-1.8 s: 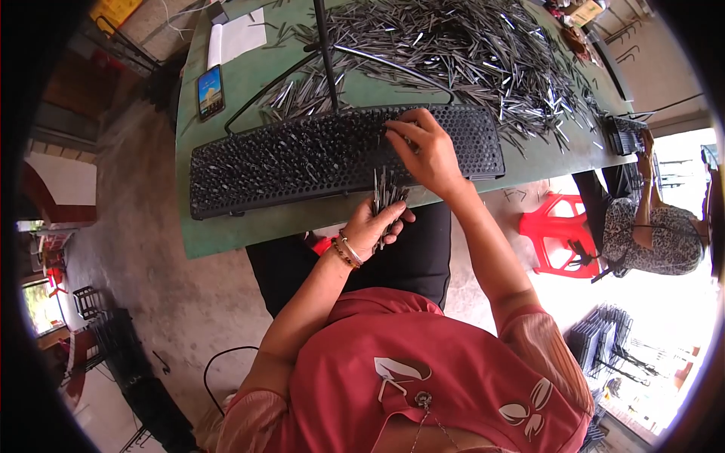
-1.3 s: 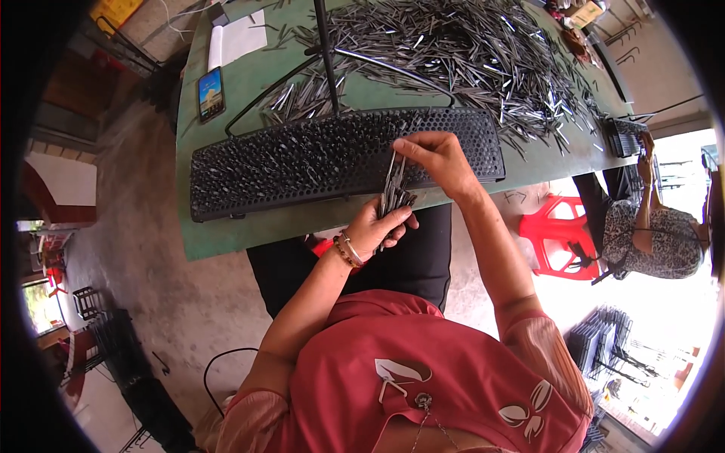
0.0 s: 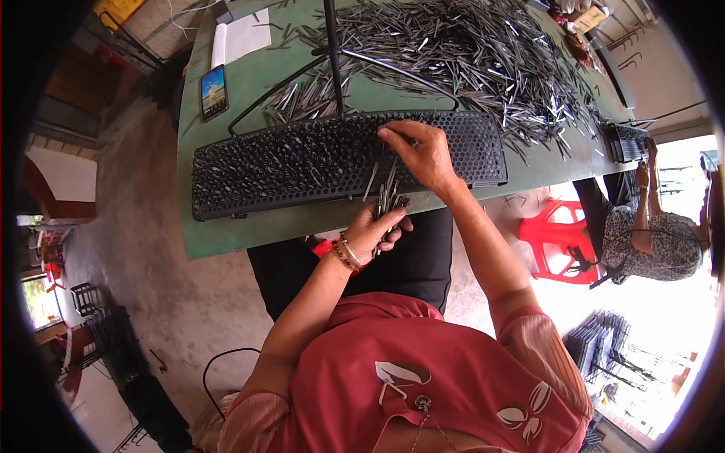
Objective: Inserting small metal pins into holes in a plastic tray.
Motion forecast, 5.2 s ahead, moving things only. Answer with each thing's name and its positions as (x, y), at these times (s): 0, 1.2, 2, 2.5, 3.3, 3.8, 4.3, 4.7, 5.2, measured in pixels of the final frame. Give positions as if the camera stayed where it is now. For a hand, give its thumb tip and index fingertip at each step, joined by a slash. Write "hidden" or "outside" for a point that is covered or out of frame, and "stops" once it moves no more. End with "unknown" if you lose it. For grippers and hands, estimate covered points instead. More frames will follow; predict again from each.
bundle of metal pins: (387, 204) (386, 203) (371, 218) (373, 215) (373, 216) (374, 214) (383, 199) (400, 210) (406, 207)
left hand: (402, 211)/(410, 206) (400, 210)/(407, 206) (390, 219)/(393, 219) (388, 223)/(387, 217) (386, 228)/(393, 220) (387, 224)/(396, 218) (397, 199)/(397, 209) (412, 215)/(402, 203) (402, 221)/(393, 211)
right hand: (387, 136)/(386, 129) (377, 147)/(377, 137) (371, 205)/(370, 197) (386, 212)/(374, 198) (395, 192)/(384, 183) (411, 176)/(411, 166) (408, 153)/(411, 147) (412, 135)/(418, 125) (407, 143)/(409, 128)

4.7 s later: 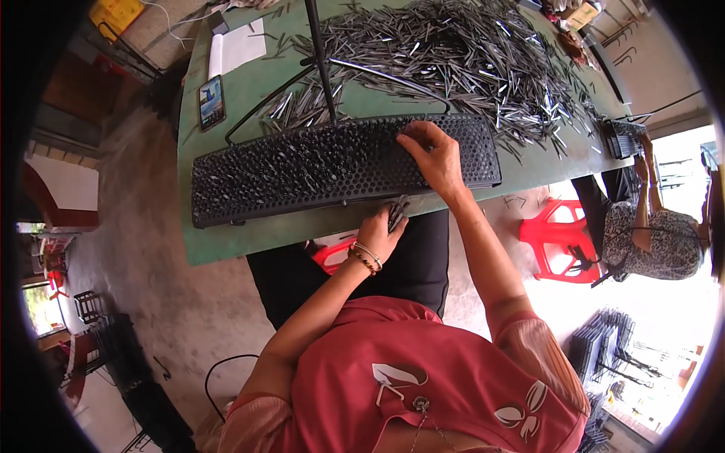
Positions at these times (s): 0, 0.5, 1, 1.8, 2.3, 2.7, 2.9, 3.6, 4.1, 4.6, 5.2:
bundle of metal pins: (395, 214) (402, 211) (390, 226) (374, 214) (369, 210) stops
left hand: (407, 219)/(397, 207) (398, 225)/(388, 216) (402, 232)/(404, 235) (391, 211)/(395, 212) (386, 204)/(393, 206) (388, 211)/(393, 210) (382, 207)/(389, 207) stops
right hand: (404, 139)/(409, 130) (399, 147)/(401, 133) (397, 149)/(394, 140) (392, 193)/(398, 189) (396, 137)/(399, 136) (396, 135)/(398, 126) (400, 135)/(400, 133) (408, 138)/(408, 136) (385, 148)/(385, 138) (393, 144)/(393, 132) (395, 153)/(395, 143)

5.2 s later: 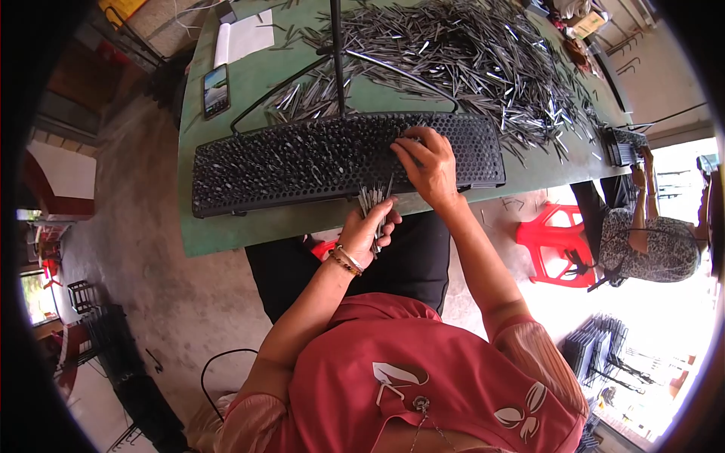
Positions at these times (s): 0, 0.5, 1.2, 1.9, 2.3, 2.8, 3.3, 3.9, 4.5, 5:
right hand: (402, 149)/(403, 139) (395, 150)/(393, 140) (398, 147)/(399, 138) (389, 190)/(392, 184) (403, 145)/(405, 143) (397, 166)/(396, 168) (399, 158)/(400, 143) (391, 154)/(393, 140) (410, 149)/(406, 136) (494, 140)/(499, 132)

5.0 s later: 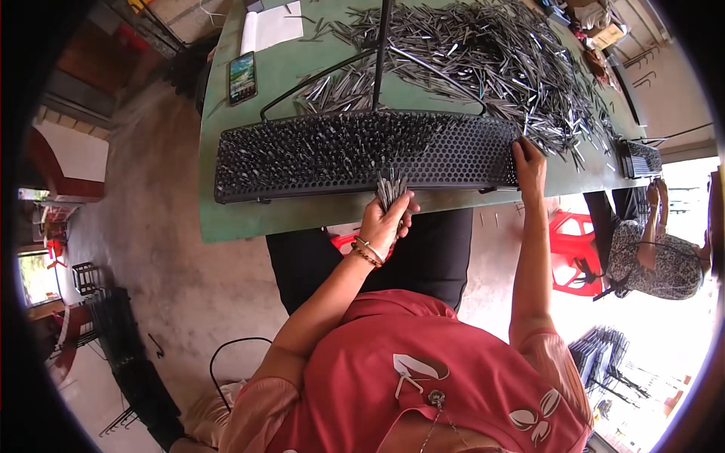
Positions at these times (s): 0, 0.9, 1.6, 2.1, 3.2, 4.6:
black perforated tray with hanger frame: (367, 152) (377, 126) stops
bundle of metal pins: (392, 195) (409, 177) (411, 177) (412, 177) (412, 172) (402, 171)
left hand: (408, 196)/(411, 201) (425, 179)/(434, 182) (421, 178)/(427, 182) (422, 179)/(429, 183) (425, 175)/(429, 174) (416, 171)/(420, 169)
right hand: (516, 144)/(521, 137) (425, 162)/(422, 164) (424, 116)/(421, 109) (419, 119)/(418, 109) (425, 135)/(419, 136) (427, 118)/(426, 108)

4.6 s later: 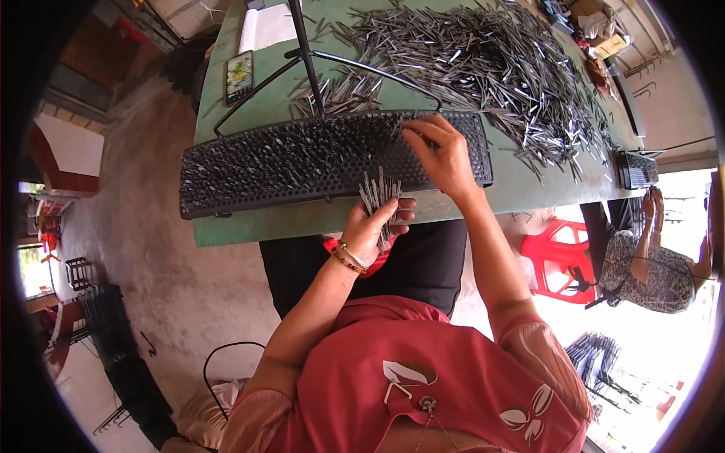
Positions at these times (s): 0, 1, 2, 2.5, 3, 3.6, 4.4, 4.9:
bundle of metal pins: (379, 199) (376, 200) (371, 200) (364, 196) (356, 198) (351, 203) stops
left hand: (394, 200)/(401, 197) (388, 200)/(397, 199) (383, 197)/(391, 194) (374, 192)/(385, 188) (368, 198)/(378, 194) (364, 200)/(374, 198) stops
right hand: (408, 140)/(407, 127) (397, 137)/(397, 129) (388, 143)/(386, 133) (381, 181)/(382, 178) (374, 166)/(373, 163) (343, 156)/(341, 143) (358, 162)/(360, 153) (351, 145)/(351, 134)

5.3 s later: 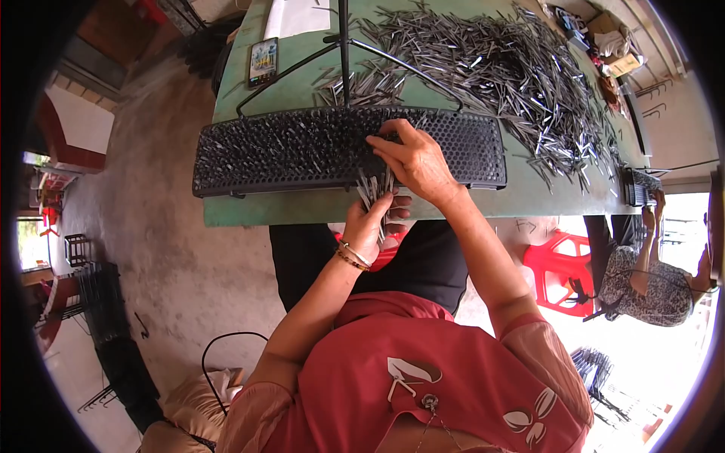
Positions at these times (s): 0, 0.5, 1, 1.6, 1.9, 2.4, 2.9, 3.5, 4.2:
right hand: (383, 152)/(375, 140) (388, 169)/(391, 160) (397, 137)/(398, 128) (392, 144)/(393, 134) (390, 147)/(390, 135) (389, 153)/(384, 136) (387, 153)/(379, 141) (390, 162)/(390, 152) (363, 146)/(364, 131)

